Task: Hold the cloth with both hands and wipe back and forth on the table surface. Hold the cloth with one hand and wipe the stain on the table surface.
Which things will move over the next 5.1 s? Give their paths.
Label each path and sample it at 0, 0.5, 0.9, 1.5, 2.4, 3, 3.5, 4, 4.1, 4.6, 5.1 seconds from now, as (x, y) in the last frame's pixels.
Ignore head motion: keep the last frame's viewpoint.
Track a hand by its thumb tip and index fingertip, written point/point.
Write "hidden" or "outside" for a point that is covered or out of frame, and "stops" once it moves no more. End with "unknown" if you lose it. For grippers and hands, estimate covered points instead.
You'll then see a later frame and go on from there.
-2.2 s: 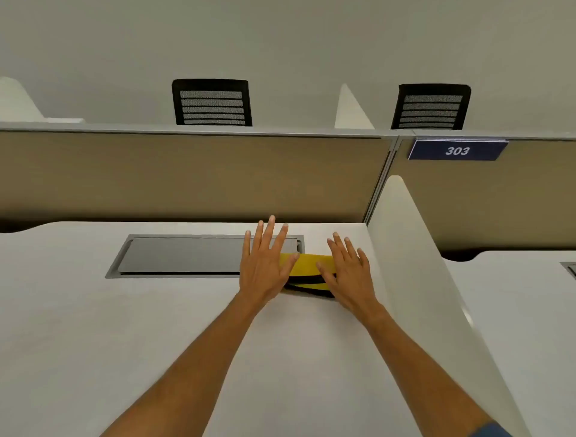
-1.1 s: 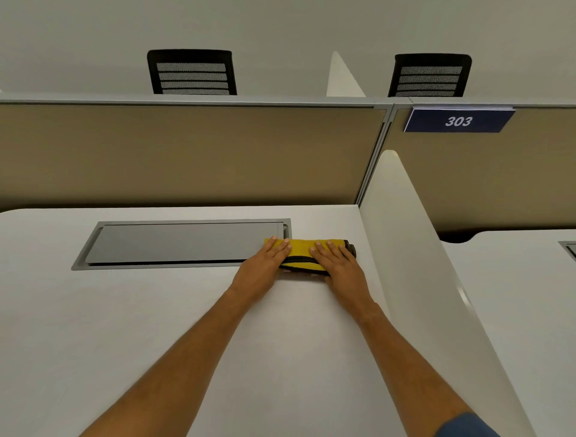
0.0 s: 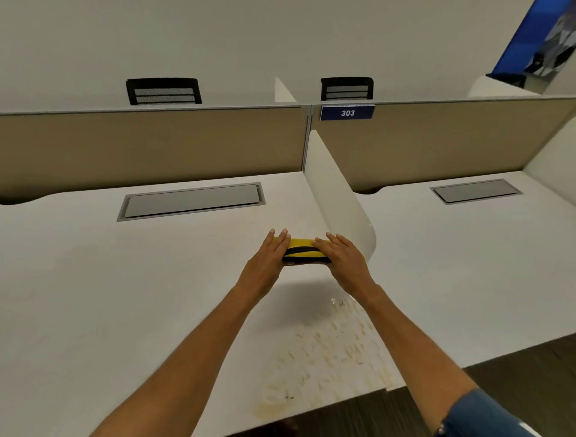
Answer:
yellow cloth with black trim: (305, 251) (332, 299) (337, 309) (334, 311) (361, 334) (304, 384) (270, 370) (285, 333) (289, 329) (342, 302) (368, 335)
left hand: (280, 260)/(287, 232) (310, 307)/(314, 278) (313, 322)/(315, 290) (236, 310)/(218, 289) (235, 312)/(219, 292) (235, 311)/(218, 291) (216, 311)/(202, 289) stops
right hand: (323, 258)/(316, 241) (358, 307)/(343, 289) (352, 329)/(341, 303) (325, 338)/(304, 310) (348, 345)/(340, 320) (284, 405)/(280, 373) (247, 382)/(243, 354) (268, 339)/(260, 316) (274, 332)/(266, 310) (327, 302)/(323, 282) (352, 336)/(352, 310)

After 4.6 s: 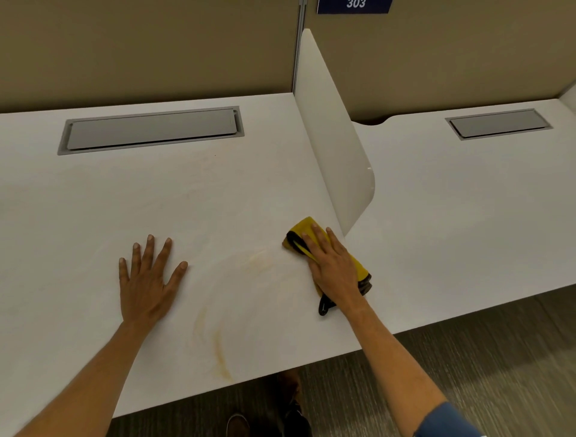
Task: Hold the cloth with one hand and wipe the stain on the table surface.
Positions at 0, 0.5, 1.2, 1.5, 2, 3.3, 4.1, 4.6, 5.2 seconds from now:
yellow cloth with black trim: (327, 257) (353, 294) (267, 366) (209, 368) (217, 310) (348, 282) (370, 332) (376, 353) (417, 371)
left hand: (181, 265)/(166, 241) (183, 266)/(165, 241) (182, 266)/(164, 242) (172, 263)/(163, 240) (156, 260)/(152, 237) (172, 263)/(164, 242) (177, 265)/(166, 243) stops
right hand: (311, 257)/(308, 234) (335, 294)/(337, 267) (241, 381)/(239, 348) (176, 388)/(173, 355) (198, 313)/(185, 286) (335, 272)/(338, 246) (352, 324)/(358, 298) (360, 341)/(364, 316) (416, 334)/(415, 317)

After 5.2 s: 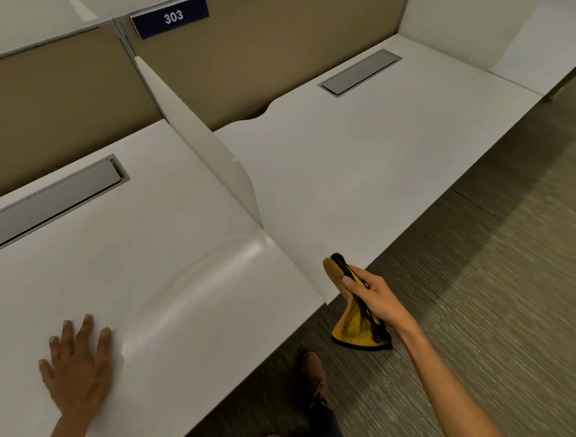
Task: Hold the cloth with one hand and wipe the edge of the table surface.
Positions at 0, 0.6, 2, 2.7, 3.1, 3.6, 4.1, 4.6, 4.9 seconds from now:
yellow cloth with black trim: (356, 308) (315, 255) (294, 268) (329, 305) (333, 321) (327, 335) (317, 352) (286, 345) (269, 362)
left hand: (106, 332)/(88, 323) (209, 228)/(194, 213) (211, 227)/(198, 213) (212, 227)/(198, 213) (214, 227)/(199, 214) (214, 228)/(199, 215) (216, 230)/(199, 216) stops
right hand: (344, 278)/(337, 265) (298, 227)/(290, 221) (284, 252)/(282, 234) (317, 291)/(315, 267) (322, 302)/(324, 276) (323, 307)/(331, 284) (330, 325)/(342, 311) (302, 321)/(323, 312) (284, 339)/(306, 327)

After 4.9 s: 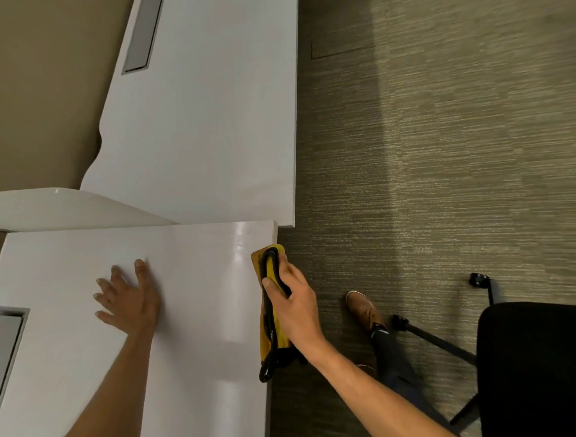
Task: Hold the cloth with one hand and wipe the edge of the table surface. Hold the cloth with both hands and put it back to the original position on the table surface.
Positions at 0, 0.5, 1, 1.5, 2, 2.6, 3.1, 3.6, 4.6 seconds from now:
yellow cloth with black trim: (274, 308) (274, 367) (277, 413) outside outside outside outside outside (11, 305)
left hand: (138, 263)/(116, 271) (139, 264)/(117, 271) (139, 264)/(117, 271) (134, 266)/(120, 271) (188, 370)/(213, 398) outside outside outside outside
right hand: (267, 280)/(277, 255) (266, 334)/(273, 305) (269, 387)/(274, 351) (280, 435)/(274, 395) outside/(213, 431) outside/(145, 398) (131, 413)/(142, 393) outside (4, 273)/(28, 265)

